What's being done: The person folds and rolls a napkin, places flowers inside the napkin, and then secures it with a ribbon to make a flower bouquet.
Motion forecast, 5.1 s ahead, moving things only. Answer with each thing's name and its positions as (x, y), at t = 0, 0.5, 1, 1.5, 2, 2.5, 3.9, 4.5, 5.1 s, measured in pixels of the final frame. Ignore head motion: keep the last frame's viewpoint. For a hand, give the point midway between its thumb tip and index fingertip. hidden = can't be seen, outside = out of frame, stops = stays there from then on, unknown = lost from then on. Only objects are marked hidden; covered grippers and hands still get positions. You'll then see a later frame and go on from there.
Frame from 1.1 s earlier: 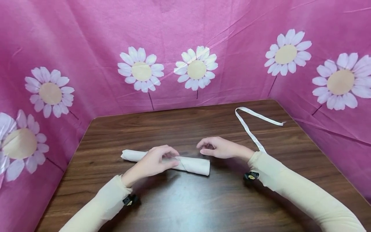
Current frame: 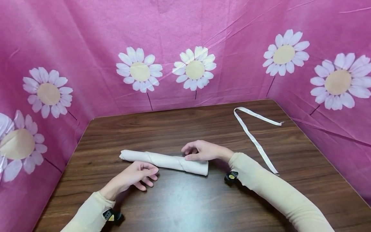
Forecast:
rolled white napkin: (166, 161) (166, 161) (170, 156) (183, 149) (191, 146) stops
left hand: (160, 173) (161, 171) (166, 162) (179, 149) (190, 141) stops
right hand: (187, 157) (188, 159) (191, 159) (196, 157) (200, 155) (199, 136) (197, 137) (212, 123) (239, 116)

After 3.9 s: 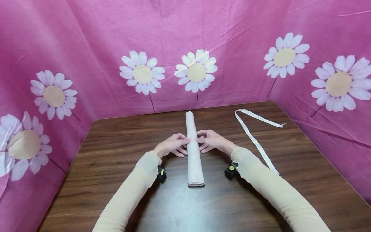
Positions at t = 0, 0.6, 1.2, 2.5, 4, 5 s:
white satin ribbon: (238, 118) (238, 118) (236, 115) (231, 117) (216, 112) (205, 137)
left hand: (192, 142) (192, 142) (193, 142) (192, 142) (185, 136) (201, 146)
right hand: (198, 138) (213, 124) (240, 117) (236, 122) (219, 112) (217, 135)

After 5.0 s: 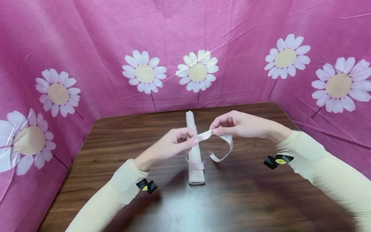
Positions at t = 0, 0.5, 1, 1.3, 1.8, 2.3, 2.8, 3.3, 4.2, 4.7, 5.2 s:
white satin ribbon: (205, 135) (205, 142) (203, 148) (202, 148) (198, 135) (192, 115) (189, 109) (187, 110) (183, 116) (183, 118) (184, 123)
left hand: (201, 144) (188, 146) (180, 153) (178, 156) (177, 143) (175, 119) (180, 112) (178, 112) (179, 123) (178, 124) (175, 128)
right hand: (217, 134) (231, 149) (238, 153) (236, 150) (226, 135) (213, 113) (202, 106) (201, 115) (201, 120) (203, 122) (208, 125)

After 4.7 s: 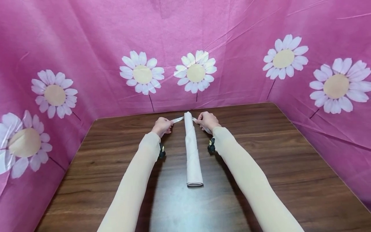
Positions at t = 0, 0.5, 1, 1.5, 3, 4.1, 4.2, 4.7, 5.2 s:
white satin ribbon: (181, 119) (183, 124) (183, 128) (184, 133) (184, 145) stops
left hand: (176, 124) (173, 129) (173, 130) (168, 137) (138, 153) (132, 153) (132, 153) (130, 147) (135, 129)
right hand: (201, 122) (207, 126) (208, 129) (212, 133) (247, 147) (254, 146) (254, 146) (255, 140) (249, 126)

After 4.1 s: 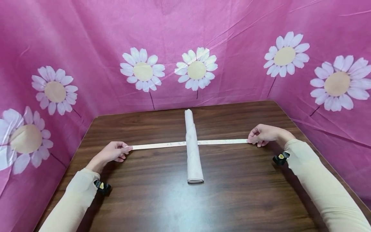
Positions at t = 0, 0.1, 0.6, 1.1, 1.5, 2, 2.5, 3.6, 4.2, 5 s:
left hand: (133, 151) (133, 150) (131, 144) (136, 126) (146, 123) (154, 127) (152, 128) (163, 125) (162, 120) (171, 119)
right hand: (255, 144) (255, 144) (256, 138) (250, 123) (250, 111) (242, 118) (228, 118) (216, 115) (215, 116) (205, 119)

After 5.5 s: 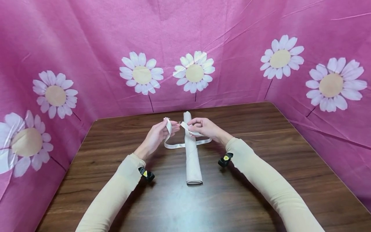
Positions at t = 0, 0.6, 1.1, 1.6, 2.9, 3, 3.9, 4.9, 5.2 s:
left hand: (176, 121) (181, 123) (180, 123) (180, 125) (184, 137) (185, 138) (184, 133) (183, 131) (183, 129)
right hand: (192, 128) (190, 129) (190, 130) (189, 130) (191, 134) (191, 135) (192, 135) (196, 130) (199, 131)

